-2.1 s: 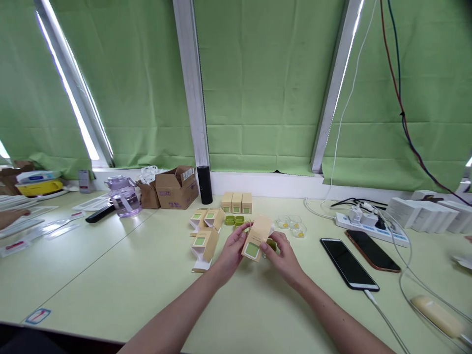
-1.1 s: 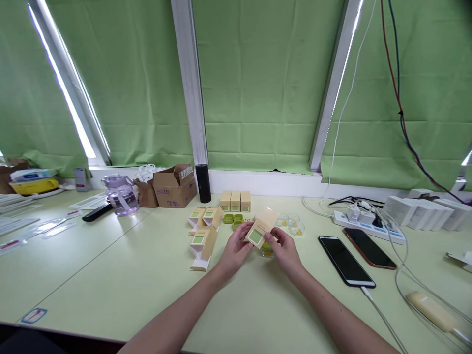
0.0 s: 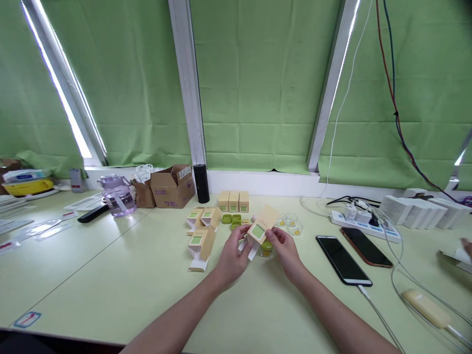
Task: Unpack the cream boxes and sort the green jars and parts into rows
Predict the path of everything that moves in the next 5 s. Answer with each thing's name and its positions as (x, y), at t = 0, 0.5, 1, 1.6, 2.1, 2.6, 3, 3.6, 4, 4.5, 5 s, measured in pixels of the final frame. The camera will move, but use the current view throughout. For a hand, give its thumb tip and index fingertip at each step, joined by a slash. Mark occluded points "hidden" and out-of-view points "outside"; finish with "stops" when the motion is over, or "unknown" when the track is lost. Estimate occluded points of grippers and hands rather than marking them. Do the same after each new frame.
cream cardboard box with green label: (261, 227) (259, 231) (259, 233) (260, 236) (260, 240) (258, 232) (253, 231) (244, 218) (186, 211) (175, 244) (179, 251)
left hand: (253, 241)/(252, 229) (254, 238)/(251, 228) (256, 244)/(252, 226) (250, 239)/(255, 226) (253, 238)/(254, 239) (250, 234)/(245, 238) (237, 235)/(246, 234) (231, 224)/(233, 222) (179, 213)/(174, 221) (171, 241)/(157, 253) (181, 246)/(169, 256)
right hand: (267, 230)/(264, 234) (265, 232)/(263, 232) (266, 231)/(266, 231) (266, 231)/(263, 230) (267, 232)/(263, 232) (271, 230)/(267, 234) (275, 228)/(273, 233) stops

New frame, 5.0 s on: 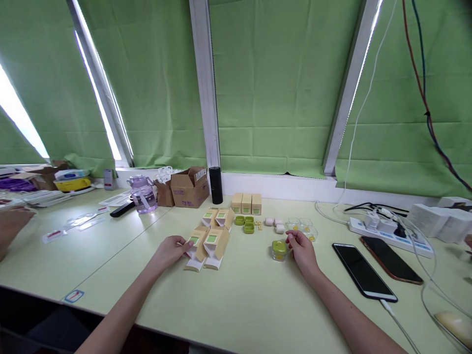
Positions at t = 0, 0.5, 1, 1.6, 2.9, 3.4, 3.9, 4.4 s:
green jar lid: (279, 246) (279, 246) (279, 245) (272, 235) (275, 236) (272, 236) stops
clear outer jar: (279, 255) (279, 255) (279, 254) (277, 240) (281, 233) (278, 239) stops
left hand: (198, 243)/(187, 251) (197, 227)/(192, 225) (272, 257)/(273, 236) (274, 240)/(271, 233) (267, 231)/(271, 233) (269, 231)/(271, 233) (268, 232)/(265, 234) (265, 234)/(266, 237)
right hand: (288, 233)/(286, 235) (288, 232)/(286, 234) (286, 235)/(285, 235) (284, 234)/(281, 233) (286, 232)/(282, 234) (280, 238)/(282, 230) (276, 242)/(284, 226) (273, 248)/(278, 228)

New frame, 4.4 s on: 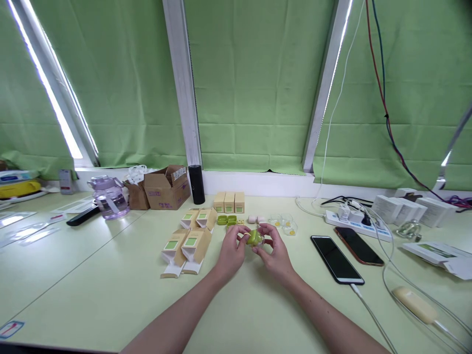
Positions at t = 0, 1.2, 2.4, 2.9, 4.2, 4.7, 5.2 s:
green jar lid: (254, 238) (236, 224) (237, 226) (237, 226) (249, 238) (260, 233) (256, 233)
clear outer jar: (260, 239) (258, 232) (287, 230) (291, 231) stops
white inner cup: hidden (242, 225) (243, 227) (243, 227) (256, 237) (268, 233) (262, 234)
left hand: (247, 234)/(247, 237) (232, 220)/(230, 227) (234, 221)/(231, 227) (235, 221)/(232, 228) (247, 234)/(243, 236) (241, 227)/(239, 232) (250, 231)/(248, 227)
right hand: (254, 247)/(260, 227) (262, 242)/(260, 234) (287, 232)/(283, 230) (293, 233)/(294, 216) (258, 241)/(253, 232) (267, 231)/(264, 232) (261, 235)/(264, 230)

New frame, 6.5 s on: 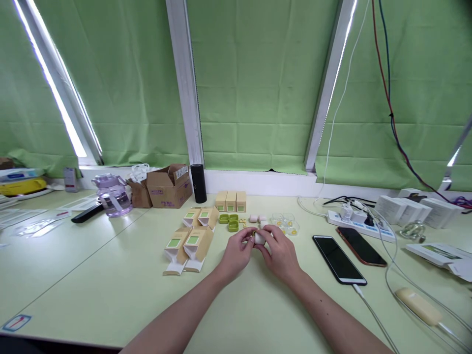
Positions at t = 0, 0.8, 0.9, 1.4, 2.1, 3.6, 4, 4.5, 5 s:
green jar lid: (254, 237) (253, 236) (253, 236) (254, 236) (254, 234) (233, 225) stops
white inner cup: (260, 239) (257, 238) (257, 238) (260, 236) (261, 233) (265, 221) hidden hidden hidden
left hand: (255, 237)/(258, 231) (253, 238)/(260, 233) (252, 238)/(260, 234) (257, 241)/(258, 230) (261, 238)/(257, 230) (240, 223)/(234, 215) stops
right hand: (259, 242)/(256, 230) (262, 242)/(253, 231) (261, 242)/(253, 231) (262, 241)/(257, 230) (263, 233)/(262, 229) (263, 223)/(266, 211) (261, 225)/(253, 219) stops

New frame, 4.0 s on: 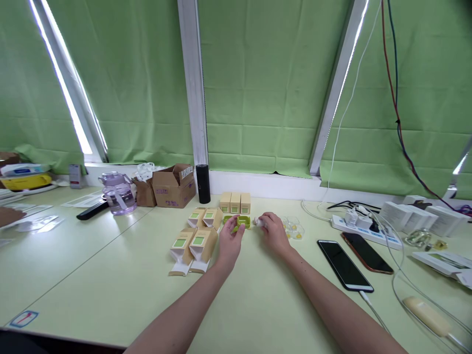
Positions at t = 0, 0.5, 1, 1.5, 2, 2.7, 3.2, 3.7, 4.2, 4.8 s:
green jar lid: (237, 227) (237, 226) (238, 226) (247, 225) (248, 223) (250, 224) (256, 229) (262, 233) stops
left hand: (245, 224)/(239, 216) (245, 224)/(239, 217) (245, 223)/(240, 217) (252, 229)/(243, 221) (252, 228)/(243, 221) (246, 223)/(248, 227) (250, 224)/(259, 231) (257, 228)/(258, 230) (256, 235)/(257, 228) (257, 235)/(257, 231)
right hand: (266, 228)/(258, 221) (265, 230)/(256, 220) (265, 231)/(258, 219) (267, 237)/(262, 226) (263, 245)/(256, 230) (262, 240)/(258, 223) (260, 240)/(262, 224) stops

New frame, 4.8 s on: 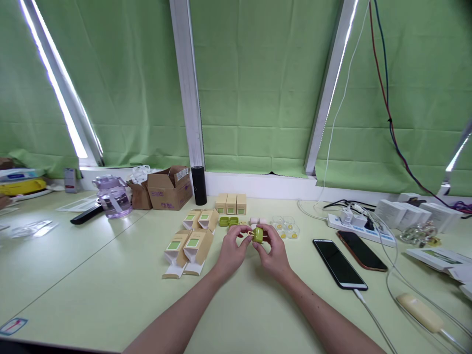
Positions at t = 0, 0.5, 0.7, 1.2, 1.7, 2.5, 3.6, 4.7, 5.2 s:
left hand: (251, 236)/(252, 232) (249, 236)/(250, 236) (249, 237)/(250, 236) (250, 236)/(251, 236) (252, 239)/(250, 227) stops
right hand: (256, 243)/(256, 228) (255, 244)/(254, 229) (255, 244)/(254, 229) (254, 244)/(253, 230) (258, 236)/(255, 224) (261, 243)/(256, 227) (263, 240)/(255, 240) (263, 239)/(258, 245) (262, 240)/(258, 246)

